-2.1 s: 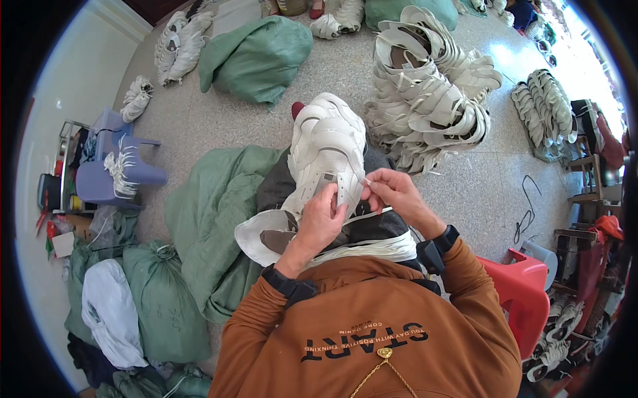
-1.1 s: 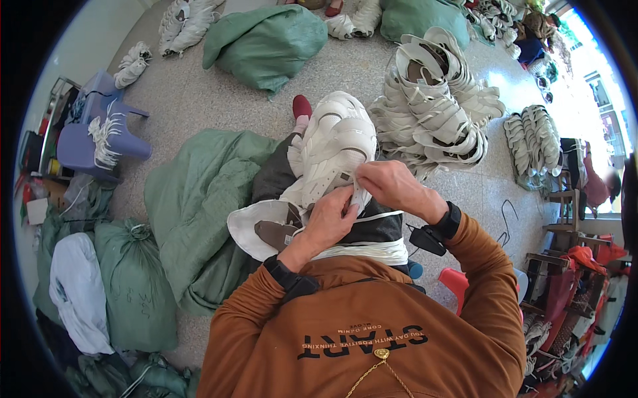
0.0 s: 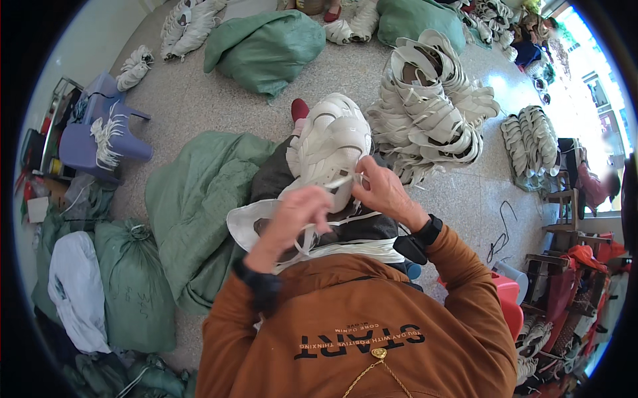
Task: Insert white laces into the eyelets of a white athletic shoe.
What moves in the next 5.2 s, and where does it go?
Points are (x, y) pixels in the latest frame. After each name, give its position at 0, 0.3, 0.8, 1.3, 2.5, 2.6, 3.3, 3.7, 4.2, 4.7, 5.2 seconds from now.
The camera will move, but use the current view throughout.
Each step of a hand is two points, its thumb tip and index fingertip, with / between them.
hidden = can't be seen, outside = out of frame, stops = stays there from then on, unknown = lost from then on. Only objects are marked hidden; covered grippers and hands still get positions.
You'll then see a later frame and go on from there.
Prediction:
flat white shoelace: (334, 186) (304, 178) (385, 187) (375, 190) (376, 203) (360, 204) (348, 183) (349, 176) (346, 180) stops
left hand: (321, 195)/(323, 207) (264, 193)/(280, 195) (365, 216)/(362, 192) (373, 193)/(383, 197) (337, 210)/(338, 216) (344, 206)/(342, 206) (336, 185)/(335, 179) (327, 197)/(330, 185) (327, 170)/(321, 159) (336, 185)/(347, 174) (338, 184)/(350, 170)
right hand: (357, 184)/(363, 172) (361, 186)/(361, 183) (415, 187)/(395, 163) (355, 232)/(347, 226) (423, 197)/(420, 191) (376, 203)/(371, 191) (355, 192)/(352, 187) (354, 178)/(352, 181) (351, 181)/(349, 185) stops

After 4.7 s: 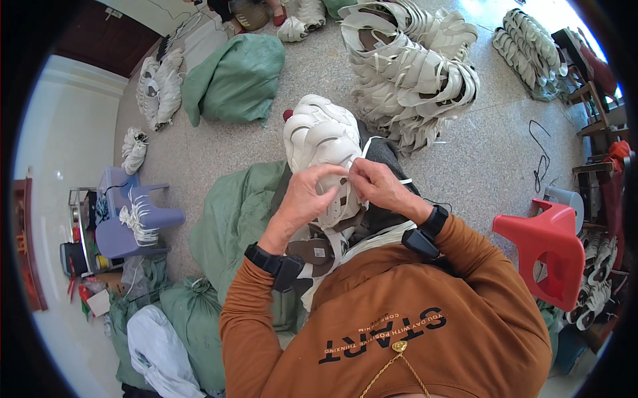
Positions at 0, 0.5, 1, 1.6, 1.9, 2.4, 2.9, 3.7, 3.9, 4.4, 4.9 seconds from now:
flat white shoelace: (348, 179) (351, 180) (341, 183) (341, 183) (342, 183) (343, 184) (341, 178) (342, 169) (339, 170) (314, 195) (329, 193)
left hand: (336, 189)/(343, 174) (339, 186)/(345, 169) (334, 191)/(333, 171) (331, 187)/(329, 170) (332, 188)/(329, 171) (332, 185)/(331, 173) (326, 181)/(328, 169) (323, 172)/(330, 168) (321, 171)/(327, 167) (310, 201)/(305, 191) (324, 202)/(324, 196)
right hand: (352, 177)/(353, 181) (355, 178)/(355, 184) (346, 182)/(347, 187) (349, 184)/(351, 189) (350, 184)/(351, 189) (348, 183)/(351, 189) (345, 184)/(348, 182) (338, 189)/(341, 179) (335, 190)/(334, 181) (332, 185)/(333, 177) (333, 179)/(332, 171)

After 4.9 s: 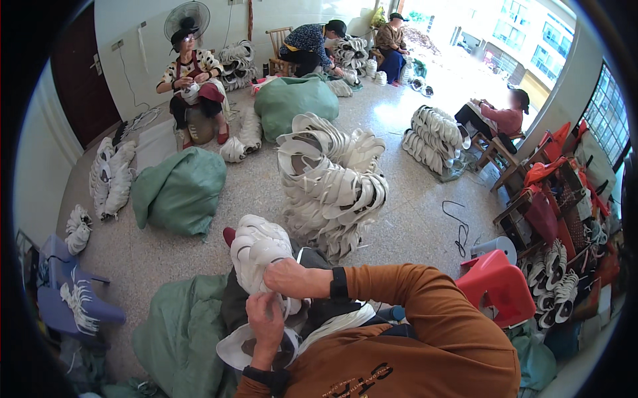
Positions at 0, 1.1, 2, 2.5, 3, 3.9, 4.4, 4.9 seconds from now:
flat white shoelace: (275, 294) (237, 304) (287, 268) (302, 270) (292, 275) stops
left hand: (272, 301)/(272, 296) (198, 324)/(201, 335) (254, 311)/(255, 313) (269, 281)/(270, 281) (262, 288)/(263, 285) (268, 296)/(256, 281) (269, 293)/(261, 277) (266, 291)/(262, 286)
right hand: (277, 283)/(276, 276) (275, 287)/(272, 283) (322, 203)/(311, 207) (353, 237)/(348, 239) (322, 277)/(319, 273) (284, 300)/(283, 293) (284, 301)/(283, 292) (278, 294)/(276, 287)

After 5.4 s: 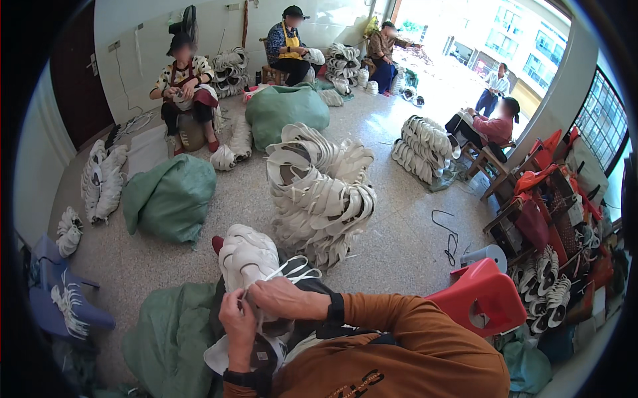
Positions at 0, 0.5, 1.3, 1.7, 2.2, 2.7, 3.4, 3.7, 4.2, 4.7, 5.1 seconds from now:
flat white shoelace: (276, 277) (275, 280) (278, 291) (291, 288) (272, 286) (276, 290) (289, 278) (323, 260) (317, 271) (271, 289) (275, 284)
left hand: (243, 298)/(242, 291) (252, 297)/(248, 294) (259, 301)/(252, 297) (261, 298)/(251, 285) (260, 295)/(254, 285) (272, 304)/(262, 297) (282, 321)/(282, 320) (290, 311)/(292, 305) (289, 299)/(292, 283) (264, 290)/(265, 282) (264, 300)/(264, 295)
right hand: (259, 298)/(259, 291) (269, 307)/(271, 302) (322, 310)/(327, 310) (362, 295)/(366, 291) (282, 293)/(283, 287) (295, 295)/(298, 297) (327, 267)/(328, 278) (395, 217)/(393, 243) (387, 186)/(376, 183) (269, 286)/(262, 284) (276, 297)/(267, 289)

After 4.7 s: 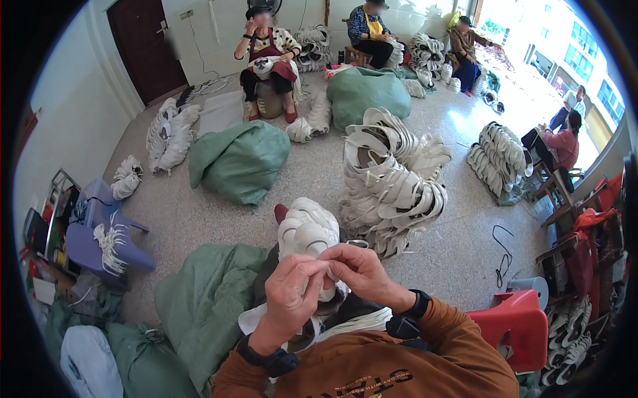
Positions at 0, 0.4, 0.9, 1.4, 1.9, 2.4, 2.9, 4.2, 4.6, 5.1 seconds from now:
white shoe upper: (317, 269) (317, 269) (319, 266) (319, 268) (310, 276) (310, 276) (310, 276) (297, 275) (304, 273) (308, 273)
flat white shoelace: (329, 269) (334, 264) (336, 267) (331, 294) (351, 310) (355, 269) (351, 287) (342, 283) (330, 276) (331, 271)
left hand: (322, 269)/(326, 262) (318, 278)/(320, 273) (320, 281)/(314, 269) (332, 277)/(292, 253) (360, 306)/(343, 259) (378, 275)/(384, 269) (357, 309)/(353, 307) (346, 301)/(341, 299) stops
right hand: (328, 265)/(320, 262) (331, 278)/(325, 268) (347, 276)/(342, 271) (374, 311)/(366, 317) (433, 287)/(421, 297) (389, 240)/(374, 237) (373, 258)/(366, 253) (312, 261)/(301, 259) (290, 247)/(285, 241) (344, 268)/(340, 263)

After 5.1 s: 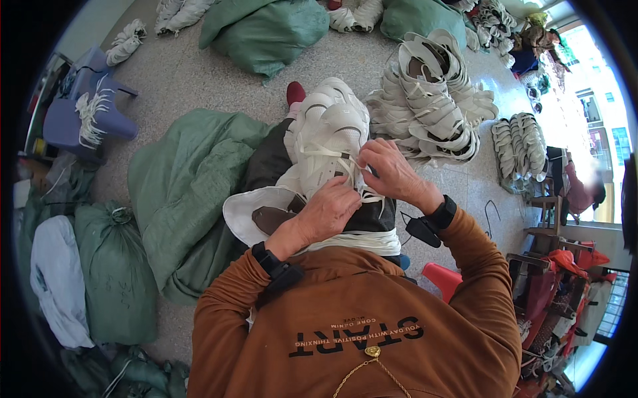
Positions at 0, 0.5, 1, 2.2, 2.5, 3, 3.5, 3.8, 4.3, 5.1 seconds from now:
flat white shoelace: (353, 169) (347, 162) (359, 166) (356, 180) (351, 204) (344, 235) (337, 210) (334, 198) (345, 200) (363, 196)
left hand: (357, 207)/(355, 205) (357, 206)/(355, 203) (357, 206)/(355, 203) (368, 208)/(363, 212) (351, 236)/(349, 262) (370, 302)/(355, 323) (377, 273)/(365, 290) (327, 193)/(324, 189) (339, 213)/(335, 210) (372, 222)/(373, 227)
right hand: (368, 171)/(366, 164) (362, 165)/(359, 160) (379, 171)/(381, 169) (345, 119)/(347, 104) (317, 121)/(325, 109) (328, 115)/(334, 106) (349, 157)/(344, 150) (351, 160)/(344, 152) (359, 197)/(346, 171) (325, 115)/(331, 97)

